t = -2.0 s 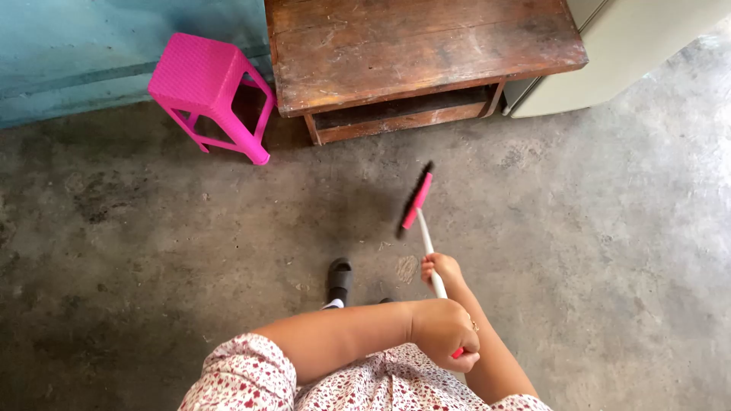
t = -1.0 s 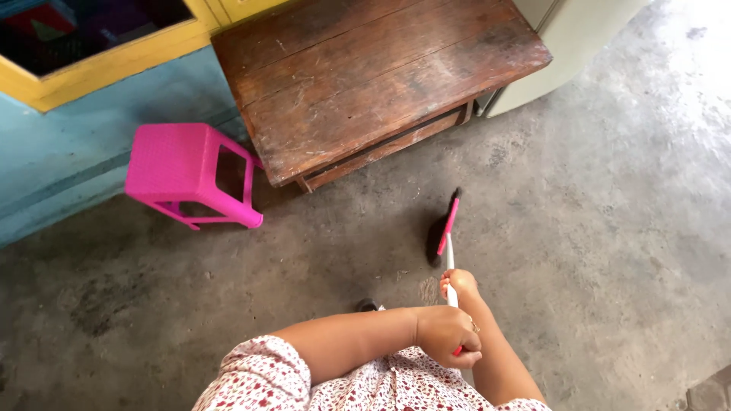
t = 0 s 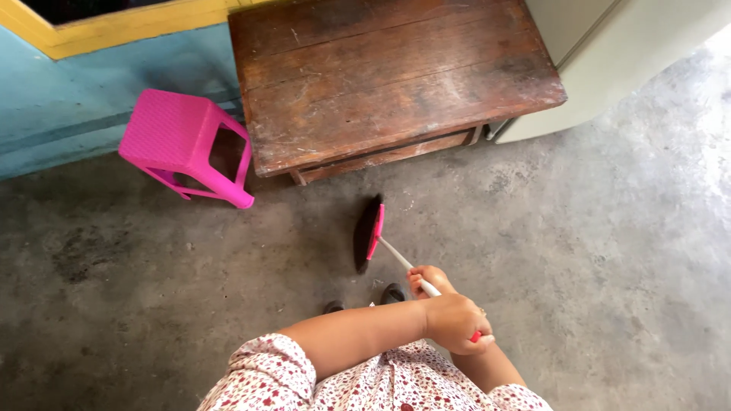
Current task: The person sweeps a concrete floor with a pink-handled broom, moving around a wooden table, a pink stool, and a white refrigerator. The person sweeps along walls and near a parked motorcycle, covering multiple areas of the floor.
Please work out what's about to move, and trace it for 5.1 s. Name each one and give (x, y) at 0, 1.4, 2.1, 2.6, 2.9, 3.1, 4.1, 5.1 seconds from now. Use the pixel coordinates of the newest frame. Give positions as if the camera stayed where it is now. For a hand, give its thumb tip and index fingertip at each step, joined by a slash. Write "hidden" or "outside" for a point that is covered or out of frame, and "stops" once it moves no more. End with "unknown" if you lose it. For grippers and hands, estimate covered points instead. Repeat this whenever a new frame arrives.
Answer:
pink and white broom: (393, 251) (464, 241) (400, 215) (450, 216) (434, 196) (427, 196) (501, 178) (509, 161)
left hand: (489, 341)/(475, 340) (538, 355)/(519, 350) (489, 331)/(468, 329) (495, 307)/(483, 309) (521, 305)/(494, 308) (525, 292)/(503, 296) (582, 296)/(558, 297) (556, 276)/(530, 268)
right hand: (410, 271)/(411, 272) (470, 273)/(468, 272) (414, 250)/(415, 251) (452, 253)/(448, 254) (440, 237)/(440, 239) (437, 232)/(438, 234) (494, 219)/(494, 219) (491, 207)/(491, 207)

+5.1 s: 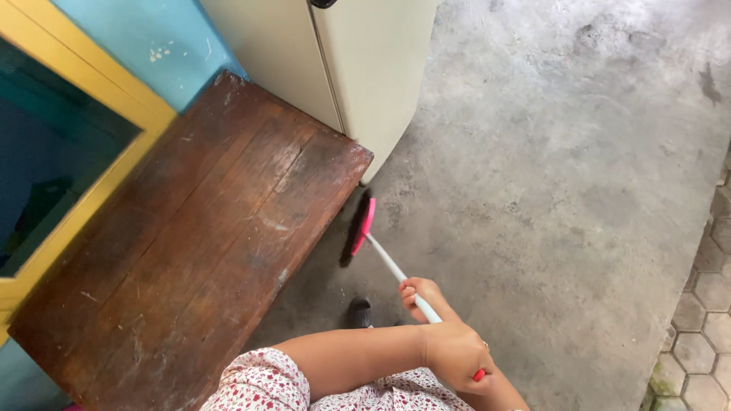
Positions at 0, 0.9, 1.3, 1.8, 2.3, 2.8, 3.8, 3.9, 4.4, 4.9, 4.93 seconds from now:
pink and white broom: (383, 255) (427, 248) (436, 248) (478, 237) (474, 253) (507, 286) (448, 311) (452, 301) (477, 353) (474, 369) (475, 366)
left hand: (492, 376)/(469, 374) (498, 377)/(474, 369) (518, 362)/(497, 358) (541, 366)/(513, 357) (535, 386)/(510, 374) (484, 383)/(463, 363) (402, 295)/(401, 274) (404, 298)/(400, 276) (414, 337)/(411, 316) (419, 357)/(410, 335) (419, 356)/(410, 333)
right hand: (404, 285)/(405, 284) (435, 283)/(434, 284) (447, 280)/(446, 281) (473, 275)/(471, 274) (474, 290)/(472, 289) (476, 315)/(474, 313) (416, 307)/(417, 311) (422, 299)/(424, 300) (439, 346)/(442, 346) (434, 357)/(431, 350) (434, 354)/(433, 349)

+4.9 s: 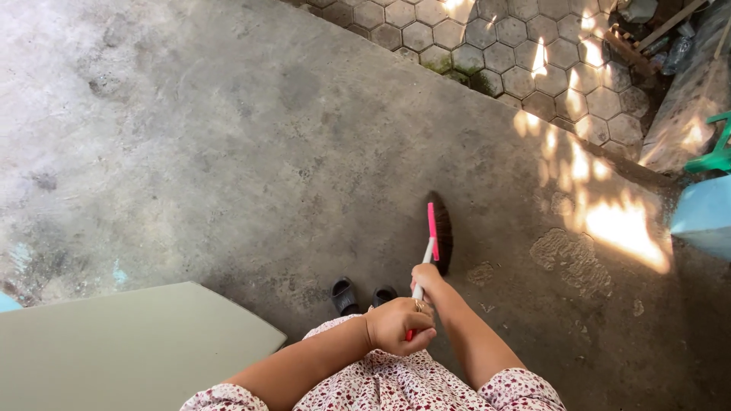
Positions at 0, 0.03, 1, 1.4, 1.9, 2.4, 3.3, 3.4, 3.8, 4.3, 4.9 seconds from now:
pink and white broom: (428, 252) (426, 251) (448, 241) (368, 232) (401, 203) (466, 213) (495, 176) (502, 184) (425, 193) (481, 165) (426, 171)
left hand: (433, 330)/(414, 337) (432, 330)/(412, 337) (453, 322)/(429, 324) (394, 288)/(368, 290) (425, 305)/(405, 304) (456, 274)/(435, 275) (504, 255)/(481, 257) (502, 254)/(478, 256) (482, 248)/(459, 254) (532, 240)/(511, 249) (490, 206)/(463, 210)
right hand: (417, 275)/(412, 278) (415, 275)/(411, 276) (435, 268)/(438, 265) (372, 249)/(372, 250) (400, 237)/(401, 238) (448, 241)/(451, 240) (476, 218)/(478, 215) (480, 224)/(477, 221) (421, 223)/(421, 222) (469, 207)/(470, 206) (426, 205)/(426, 201)

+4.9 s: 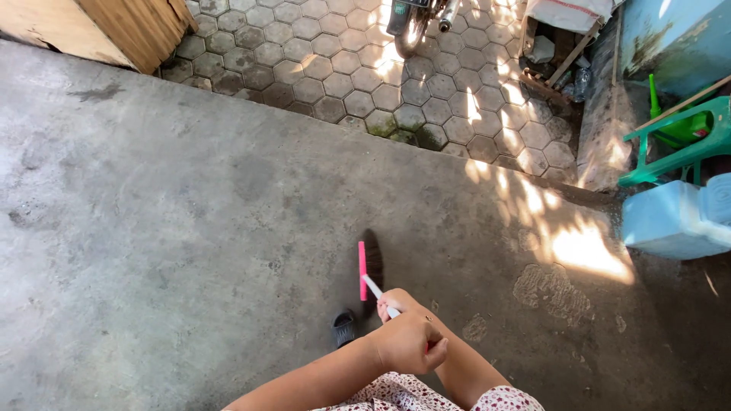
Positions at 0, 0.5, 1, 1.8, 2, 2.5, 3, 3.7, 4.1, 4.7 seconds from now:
pink and white broom: (373, 287) (396, 261) (411, 266) (406, 229) (438, 219) (374, 248) (418, 213) (389, 232) (423, 207) (389, 227)
left hand: (441, 344)/(416, 355) (464, 355)/(440, 361) (431, 333)/(410, 337) (462, 309)/(447, 321) (457, 295)/(435, 303) (432, 296)/(415, 312) (464, 298)/(445, 308) (445, 292)/(430, 305) (467, 318)/(464, 315) (420, 300)/(401, 307)
right hand: (381, 306)/(381, 303) (403, 291)/(404, 291) (406, 294)/(406, 292) (406, 264)/(408, 261) (429, 256)/(428, 252) (379, 278)/(379, 276) (414, 255)/(415, 251) (391, 267)/(390, 266) (430, 249)/(426, 248) (384, 266)/(384, 264)

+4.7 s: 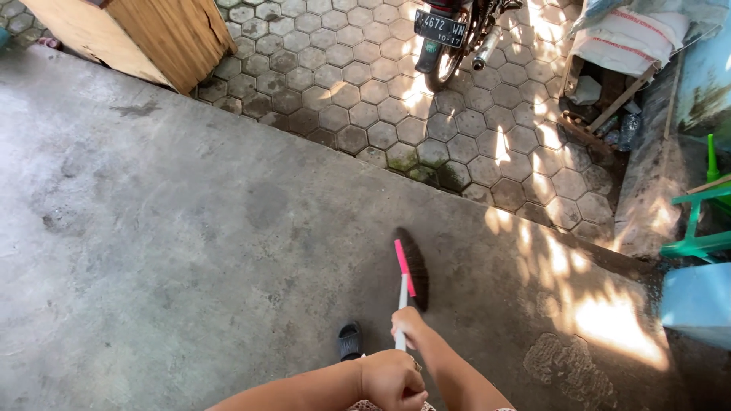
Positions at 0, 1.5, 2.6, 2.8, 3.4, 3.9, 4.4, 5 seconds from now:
pink and white broom: (403, 290) (409, 260) (396, 245) (416, 230) (409, 244) (394, 228) (390, 235) (355, 199)
left hand: (422, 395)/(401, 398) (482, 348)/(461, 355) (477, 319)/(459, 332) (495, 319)/(472, 327) (458, 303)/(440, 309) (467, 297)/(444, 307) (412, 291)/(392, 297) (405, 255)/(386, 267)
right hand: (395, 323)/(395, 321) (412, 292)/(412, 289) (405, 275)/(406, 273) (422, 264)/(422, 262) (412, 277)/(411, 277) (402, 261)/(403, 258) (392, 268)/(390, 267) (367, 235)/(366, 234)

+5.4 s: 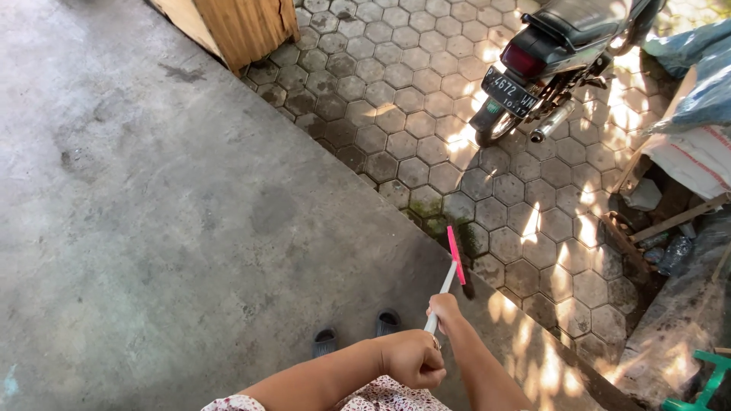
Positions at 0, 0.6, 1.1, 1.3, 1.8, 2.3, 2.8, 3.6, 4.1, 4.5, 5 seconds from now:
pink and white broom: (449, 277) (387, 266) (471, 254) (447, 270) (386, 270) (439, 260) (357, 257) (398, 227) (360, 211) (398, 190) (339, 209)
left hand: (441, 371)/(417, 371) (443, 352)/(422, 355) (493, 349)/(471, 352) (476, 344)/(454, 351) (462, 353)/(442, 360) (454, 351)/(433, 355) (414, 338)/(394, 345) (423, 275)/(406, 280) (426, 244)/(410, 252) (444, 234)/(428, 244) (390, 234)/(375, 242)
right hand: (436, 304)/(431, 303) (390, 293)/(389, 292) (459, 281)/(455, 281) (434, 293)/(435, 292) (393, 294)/(392, 293) (434, 287)/(433, 287) (367, 283)/(367, 281) (394, 260)/(398, 257) (370, 241)/(370, 239) (406, 224)/(406, 225) (351, 237)/(353, 235)

